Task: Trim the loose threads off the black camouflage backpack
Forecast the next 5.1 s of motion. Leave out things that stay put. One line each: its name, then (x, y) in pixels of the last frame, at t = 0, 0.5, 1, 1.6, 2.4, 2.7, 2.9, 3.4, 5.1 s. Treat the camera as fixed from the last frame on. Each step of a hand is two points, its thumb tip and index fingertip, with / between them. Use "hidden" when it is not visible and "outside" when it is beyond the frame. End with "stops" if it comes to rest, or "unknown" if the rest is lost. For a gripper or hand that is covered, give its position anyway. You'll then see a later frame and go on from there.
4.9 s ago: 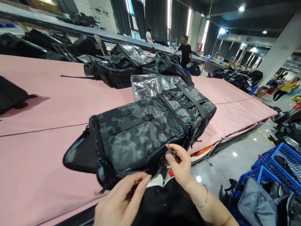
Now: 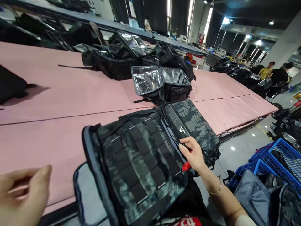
black camouflage backpack: (151, 156) (149, 152) (150, 138) (151, 137) (149, 137) (149, 137) (150, 137) (149, 136) (146, 138)
black thread snips with red ribbon: (186, 148) (186, 182) (188, 143) (182, 176) (182, 178) (183, 178) (184, 177) (191, 163) (179, 176)
right hand: (180, 146)/(180, 143) (178, 189)/(181, 180) (183, 142)/(183, 143) (176, 182)/(176, 172) (176, 183)/(176, 173) (177, 184)/(176, 175) (177, 184)/(176, 175) (192, 169)/(185, 166) (168, 177)/(179, 183)

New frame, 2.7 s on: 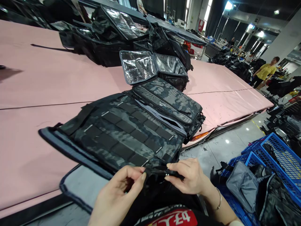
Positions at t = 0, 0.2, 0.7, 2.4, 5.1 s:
black camouflage backpack: (135, 130) (136, 130) (135, 129) (132, 131) (140, 124)
black thread snips with red ribbon: (173, 173) (173, 173) (182, 158) (169, 171) (198, 131)
right hand: (166, 180)/(165, 170) (166, 180)/(165, 171) (182, 164)/(176, 161) (157, 172)/(169, 178) (195, 128)/(194, 127)

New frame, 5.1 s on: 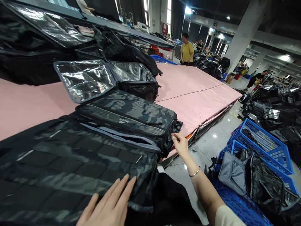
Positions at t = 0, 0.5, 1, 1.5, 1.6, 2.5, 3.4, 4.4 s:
black camouflage backpack: (96, 154) (63, 178) (63, 186) (59, 182) (55, 180) (48, 163) (48, 164) (41, 175)
black thread snips with red ribbon: (177, 139) (154, 197) (157, 199) (156, 198) (154, 197) (157, 179) (159, 180) (155, 197)
right hand: (173, 137)/(172, 136) (153, 199)/(144, 195) (153, 202)/(147, 202) (152, 202)/(146, 200) (152, 202)/(144, 198) (157, 180)/(149, 174) (157, 182)/(151, 176) (156, 200)/(146, 192)

